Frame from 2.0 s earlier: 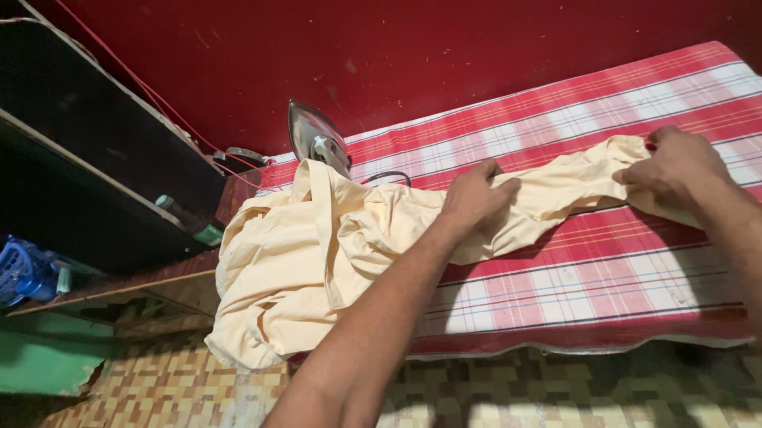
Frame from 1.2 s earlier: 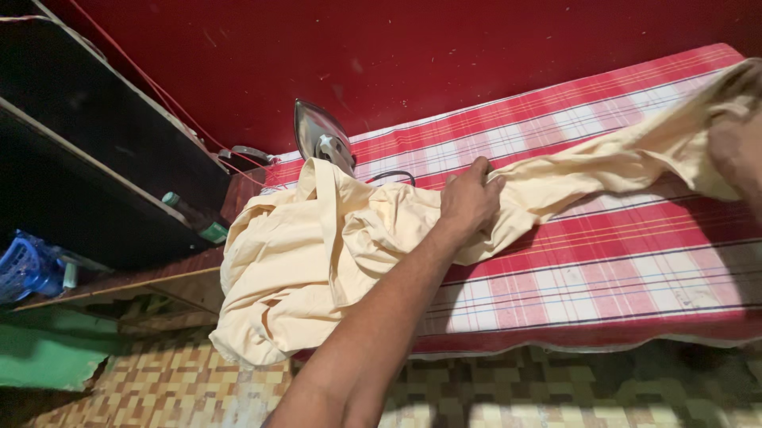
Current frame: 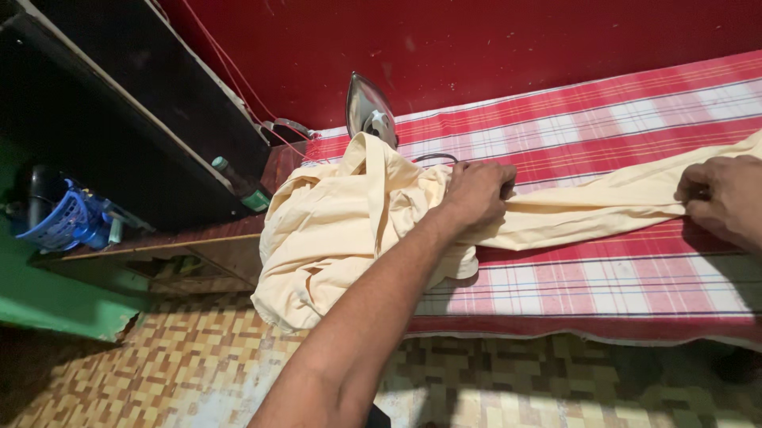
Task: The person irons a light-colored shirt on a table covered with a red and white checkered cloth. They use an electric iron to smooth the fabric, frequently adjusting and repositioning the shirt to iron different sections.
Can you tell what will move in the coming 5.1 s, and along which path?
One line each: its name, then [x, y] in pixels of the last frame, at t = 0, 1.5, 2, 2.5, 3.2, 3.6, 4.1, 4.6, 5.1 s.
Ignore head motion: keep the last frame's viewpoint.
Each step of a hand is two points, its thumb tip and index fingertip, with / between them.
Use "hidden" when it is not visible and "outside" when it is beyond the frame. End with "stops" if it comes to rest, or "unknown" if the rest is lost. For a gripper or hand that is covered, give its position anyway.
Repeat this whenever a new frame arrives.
cream long-sleeved shirt: [405, 208] [408, 201] [398, 210] [413, 205] [433, 233] [422, 213] [412, 219] [406, 200] [401, 206]
left hand: [499, 201]/[505, 195] [492, 241]/[500, 217] [487, 192]/[472, 171] [485, 193]/[481, 187] [486, 192]/[482, 186] [482, 138]/[473, 133] [426, 165]/[417, 158] [385, 153]/[380, 143] [407, 169]/[407, 157]

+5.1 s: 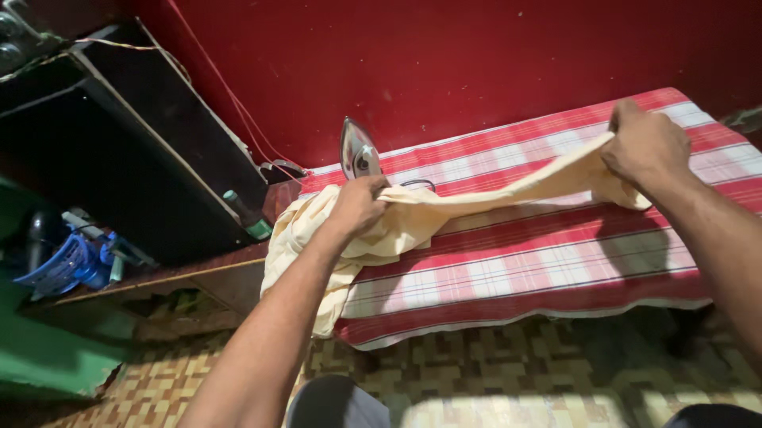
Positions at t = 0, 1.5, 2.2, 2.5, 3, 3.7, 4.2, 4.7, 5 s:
cream long-sleeved shirt: [387, 232] [431, 256] [433, 270] [421, 244] [423, 241] [421, 244] [419, 241] [394, 237] [423, 265]
left hand: [390, 200]/[389, 190] [434, 198]/[432, 180] [471, 211]/[471, 208] [514, 235]/[516, 232] [527, 247]/[527, 217] [525, 250]/[534, 216] [530, 260]/[523, 217] [459, 231]/[458, 208] [442, 210]/[437, 203]
right hand: [617, 145]/[622, 125] [621, 167]/[632, 159] [628, 165]/[643, 164] [658, 188]/[699, 194] [648, 193]/[658, 182] [677, 168]/[691, 140] [666, 209]/[689, 190] [550, 207]/[555, 198] [534, 209]/[539, 194]

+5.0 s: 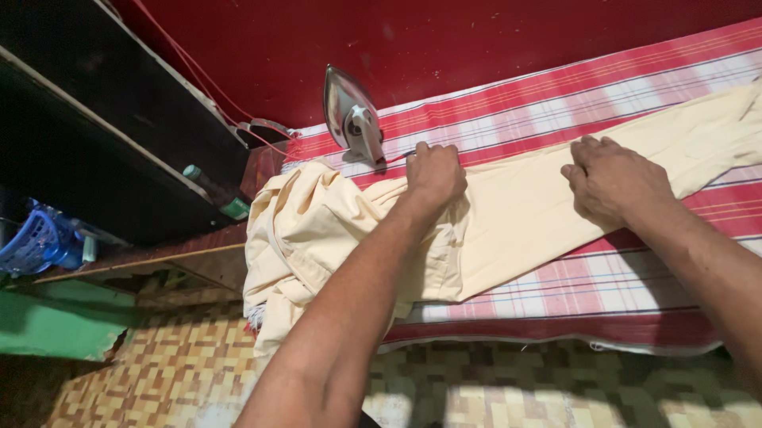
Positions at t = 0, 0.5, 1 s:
left hand: [457, 173]/[451, 164] [473, 205]/[465, 166] [453, 210]/[417, 196]
right hand: [574, 171]/[580, 149] [510, 202]/[504, 176] [478, 225]/[470, 197]

